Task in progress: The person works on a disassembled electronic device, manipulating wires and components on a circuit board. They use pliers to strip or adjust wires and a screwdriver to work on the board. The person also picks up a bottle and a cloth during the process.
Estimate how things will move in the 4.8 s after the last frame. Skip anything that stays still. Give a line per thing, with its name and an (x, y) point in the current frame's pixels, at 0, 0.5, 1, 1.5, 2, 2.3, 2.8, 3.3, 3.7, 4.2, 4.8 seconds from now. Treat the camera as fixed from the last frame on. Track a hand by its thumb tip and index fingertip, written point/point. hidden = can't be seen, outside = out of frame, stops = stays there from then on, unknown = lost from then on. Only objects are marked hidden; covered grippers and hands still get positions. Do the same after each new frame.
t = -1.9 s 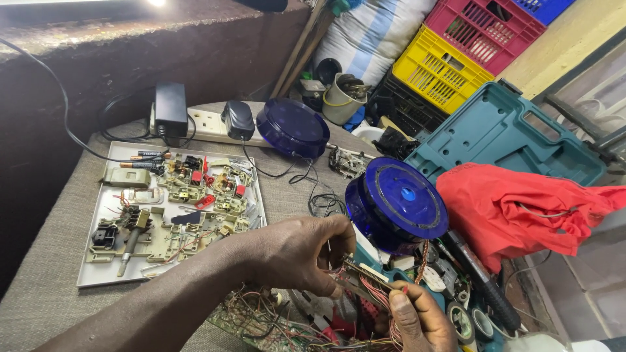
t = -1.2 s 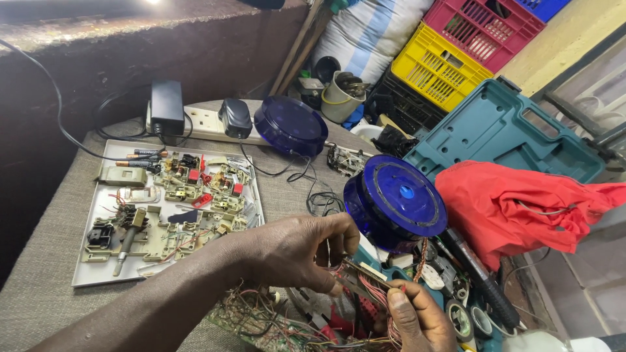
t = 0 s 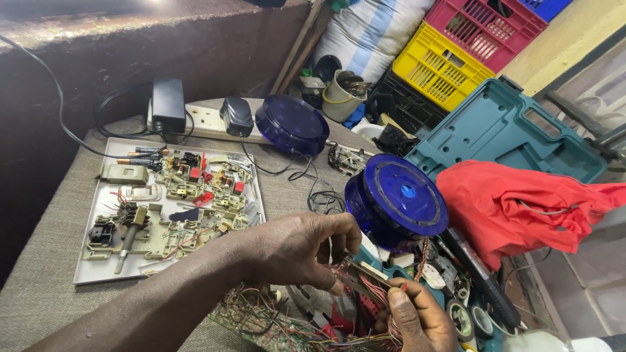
small circuit board with metal bracket and wires: (367, 275) (367, 275) (366, 275) (367, 275) (368, 275) (366, 274) (363, 282) (359, 279) (349, 274) (358, 284) (366, 279)
left hand: (338, 294)/(352, 254) (342, 294)/(354, 254) (339, 293)/(345, 254) (343, 295)/(343, 258) (343, 293)/(344, 257) (341, 290)/(348, 251) (347, 247)/(346, 251) (349, 246)/(354, 244) (352, 244)/(356, 243) (357, 247)/(367, 242) (338, 260)/(356, 255)
right hand: (396, 292)/(386, 285) (396, 291)/(388, 281) (393, 291)/(385, 282) (394, 293)/(384, 283) (395, 293)/(385, 284) (395, 292)/(385, 281) (385, 301)/(385, 279) (385, 302)/(378, 282) (383, 304)/(367, 282) (386, 310)/(371, 278) (379, 309)/(376, 274)

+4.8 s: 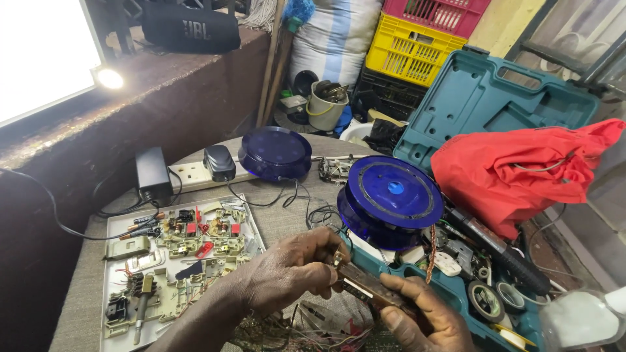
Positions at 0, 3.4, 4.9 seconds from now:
small circuit board with metal bracket and wires: (366, 286) (328, 298) (338, 285)
left hand: (327, 278)/(347, 267) (314, 271)/(345, 254) (306, 270)/(329, 243)
right hand: (389, 313)/(382, 277) outside (365, 318)/(366, 306)

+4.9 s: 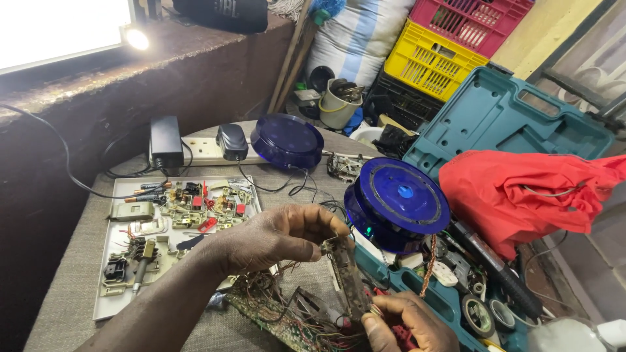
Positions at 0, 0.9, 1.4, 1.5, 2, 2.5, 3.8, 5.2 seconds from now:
small circuit board with metal bracket and wires: (346, 279) (343, 279) (343, 280) (343, 278) (356, 272) (355, 272) (354, 267) (360, 265)
left hand: (320, 258)/(345, 235) (330, 259)/(348, 247) (328, 259)/(347, 244) (328, 258)/(345, 248) (334, 243)/(321, 272) (339, 242)/(296, 288) (336, 238)/(290, 291) (338, 259)/(346, 250)
right hand: (367, 315)/(368, 303) (354, 323)/(363, 314) (350, 325)/(365, 309) (358, 324)/(368, 309) (391, 302)/(384, 298) (393, 297)/(394, 325) (407, 296)/(385, 293) (389, 294)/(390, 270)

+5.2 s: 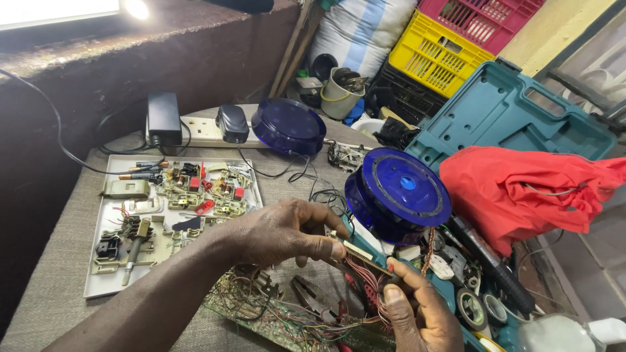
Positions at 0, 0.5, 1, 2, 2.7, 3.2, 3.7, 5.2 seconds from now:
small circuit board with metal bracket and wires: (362, 258) (362, 262) (360, 268) (360, 270) (360, 270) (352, 273) (345, 280) (356, 285)
left hand: (341, 251)/(348, 243) (346, 254)/(330, 263) (341, 277)/(333, 276) (344, 244)/(340, 251) (343, 250)/(343, 249) (329, 250)/(346, 243) (326, 259)/(343, 259) (348, 286)/(347, 279)
right hand: (389, 289)/(390, 264) (388, 291)/(386, 266) (387, 291)/(384, 269) (387, 293)/(389, 284) (385, 291)/(384, 282) (370, 304)/(372, 282) (376, 298)/(365, 280) (373, 301)/(372, 282)

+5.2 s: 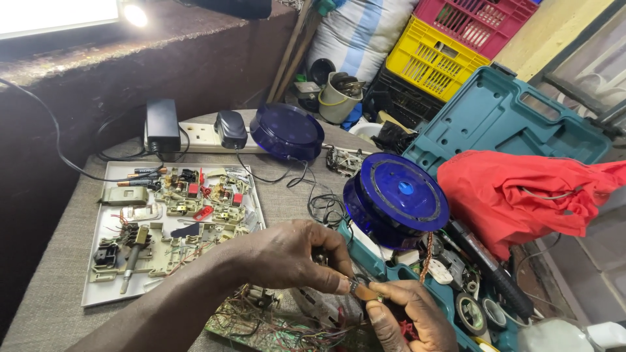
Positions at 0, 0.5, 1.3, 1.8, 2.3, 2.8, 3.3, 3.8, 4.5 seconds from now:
left hand: (348, 288)/(347, 281) (356, 292)/(343, 284) (355, 290)/(341, 283) (340, 279)/(352, 279) (345, 283)/(346, 273) (343, 285)/(348, 269) (341, 284)/(347, 270) (348, 283)/(349, 269) (349, 292)/(354, 278)
right hand: (373, 304)/(372, 285) (366, 312)/(366, 289) (363, 312)/(362, 288) (375, 299)/(368, 283) (385, 296)/(375, 280) (382, 302)/(379, 282) (382, 303)/(385, 298) (384, 299)/(392, 293) (382, 306)/(392, 304)

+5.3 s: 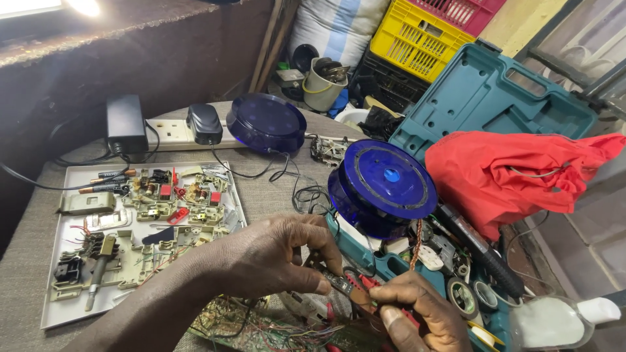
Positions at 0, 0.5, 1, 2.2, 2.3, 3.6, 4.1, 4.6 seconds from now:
small circuit board with metal bracket and wires: (343, 286) (347, 297) (347, 303) (347, 287) (347, 288) (351, 298) stops
left hand: (330, 291)/(338, 275) (336, 306)/(343, 287) (334, 310)/(344, 295) (335, 296)/(332, 279) (336, 297)/(333, 280) stops
right hand: (387, 309)/(372, 293) (387, 323)/(369, 312) (394, 330)/(377, 323) (393, 308)/(372, 286) (391, 310)/(371, 287) (392, 305)/(371, 299) (390, 306)/(372, 299) (388, 301)/(369, 293)

